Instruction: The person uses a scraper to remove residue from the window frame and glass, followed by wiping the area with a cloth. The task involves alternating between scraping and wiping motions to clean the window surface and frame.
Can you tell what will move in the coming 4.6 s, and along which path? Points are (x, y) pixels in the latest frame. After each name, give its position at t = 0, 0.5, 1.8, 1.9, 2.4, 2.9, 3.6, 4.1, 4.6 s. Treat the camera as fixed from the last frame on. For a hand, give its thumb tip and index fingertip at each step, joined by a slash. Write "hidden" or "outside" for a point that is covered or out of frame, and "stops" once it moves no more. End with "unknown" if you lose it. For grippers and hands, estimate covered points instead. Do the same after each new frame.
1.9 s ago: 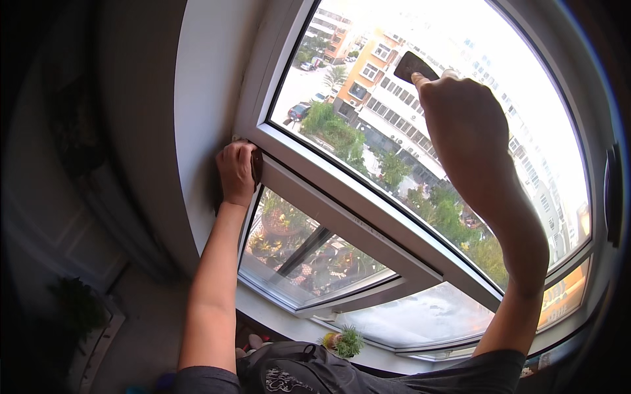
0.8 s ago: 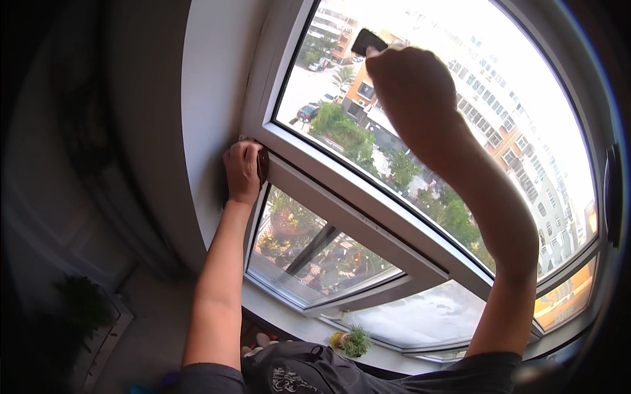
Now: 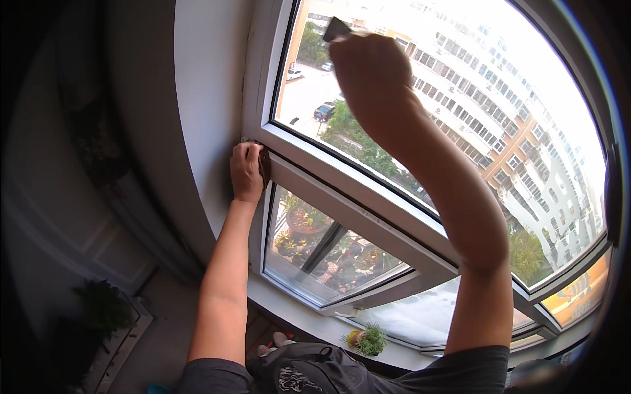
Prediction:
metal scraper with wooden handle: (339, 33) (388, 164) (375, 185) (377, 184) (374, 182) (336, 193) (276, 181) (259, 149) (279, 71)
brown cloth: (264, 166) (260, 174) (238, 223) (247, 205) (253, 200) (268, 228) (285, 213) (289, 185) (321, 200)
left hand: (257, 155)/(260, 149) (253, 155)/(255, 148) (232, 202)/(231, 190) (233, 169)/(227, 159) (244, 176)/(258, 171) (263, 194)/(263, 191) (277, 189)/(270, 173) (260, 157)/(254, 140) (252, 91)/(290, 62)
right hand: (356, 65)/(358, 67) (393, 182)/(385, 163) (390, 202)/(374, 186) (392, 202)/(376, 185) (390, 199)/(375, 183) (339, 211)/(343, 200) (282, 197)/(277, 197) (289, 190)/(285, 166) (340, 188)/(336, 182)

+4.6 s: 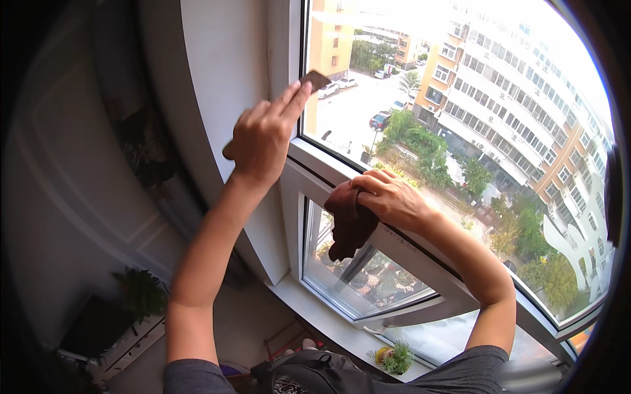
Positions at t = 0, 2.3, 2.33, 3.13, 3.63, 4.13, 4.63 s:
metal scraper with wooden handle: (299, 92) (300, 74) (298, 63) (302, 63) (305, 69) (300, 61) (300, 55)
left hand: (275, 112)/(308, 83) (301, 85)/(311, 57) (300, 80)/(310, 51) (304, 74)/(315, 45) (306, 74)/(315, 45) (302, 69)/(312, 41) (305, 64)/(313, 36)
right hand: (369, 207)/(365, 201) (359, 205)/(351, 197) stops

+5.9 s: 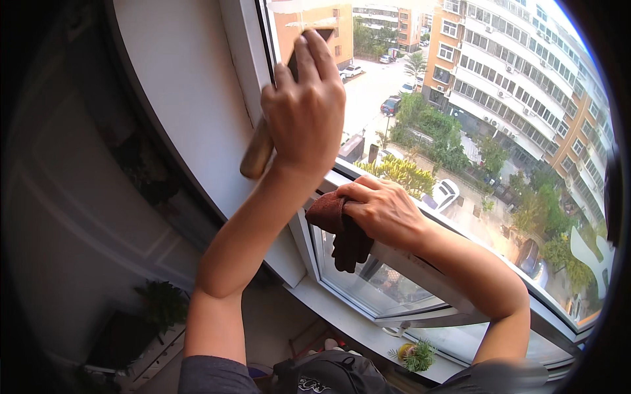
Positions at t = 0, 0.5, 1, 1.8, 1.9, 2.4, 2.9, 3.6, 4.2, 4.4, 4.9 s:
metal scraper with wooden handle: (297, 63) (306, 70) (289, 42) (280, 123) (303, 139) (303, 70) (296, 43) (287, 39) (268, 47) (269, 46) (267, 61)
brown cloth: (344, 230) (346, 233) (344, 230) (348, 236) (352, 244) (344, 230) stops
left hand: (309, 70)/(306, 40) (314, 62)/(310, 37) (281, 65)/(292, 27) (273, 120)/(258, 92) (313, 146)/(307, 110) (292, 100)/(313, 58) (296, 81)/(290, 47) (275, 74)/(274, 49) (257, 73)/(268, 35) (260, 71)/(270, 35) (262, 75)/(270, 39)

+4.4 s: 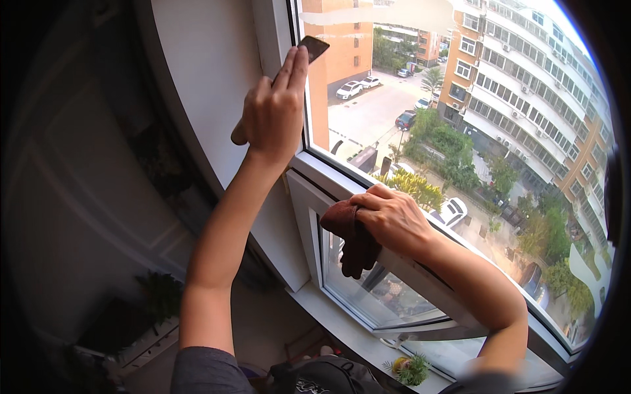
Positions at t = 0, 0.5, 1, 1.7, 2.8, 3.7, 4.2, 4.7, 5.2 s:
metal scraper with wooden handle: (299, 61) (296, 75) (294, 49) (328, 125) (282, 72) (294, 70) (293, 76) (297, 64) (297, 65)
left hand: (289, 83)/(301, 50) (290, 87)/(301, 54) (292, 67)/(302, 31) (340, 133)/(341, 115) (263, 99)/(287, 61) (273, 102)/(294, 60) (273, 106)/(294, 65) (285, 102)/(297, 58) (289, 100)/(297, 59)

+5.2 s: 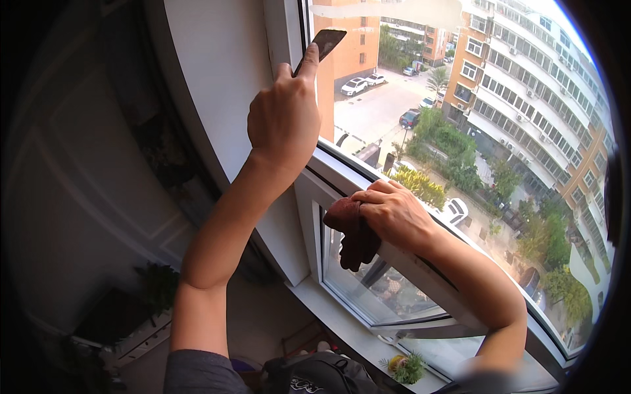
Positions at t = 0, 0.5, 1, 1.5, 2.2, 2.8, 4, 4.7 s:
metal scraper with wooden handle: (308, 61) (322, 69) (321, 62) (315, 55) (330, 62) (330, 65) (316, 68) (307, 41)
left hand: (299, 96)/(307, 55) (308, 93)/(313, 54) (313, 92)/(312, 54) (301, 89)/(311, 49) (313, 91)/(317, 53) (313, 86)/(314, 52) (298, 100)/(308, 58) (287, 74)/(307, 32)

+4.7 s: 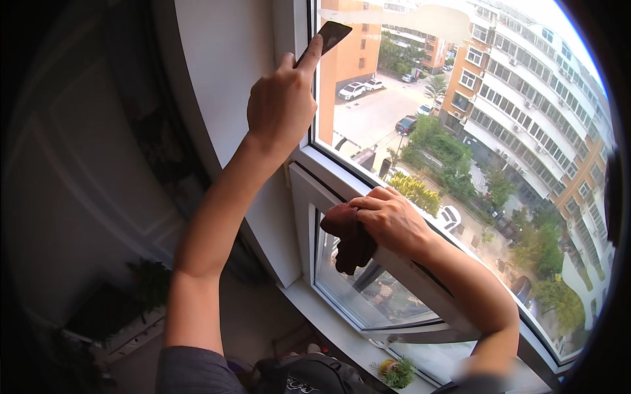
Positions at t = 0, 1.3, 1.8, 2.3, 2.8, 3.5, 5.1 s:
metal scraper with wooden handle: (315, 49) (332, 63) (335, 52) (325, 48) (329, 45) (329, 49) (336, 88)
left hand: (293, 80)/(316, 40) (314, 94)/(317, 58) (324, 85)/(321, 53) (319, 84)/(313, 56) (313, 83)/(317, 48) (311, 90)/(316, 47) (314, 123)/(329, 80)

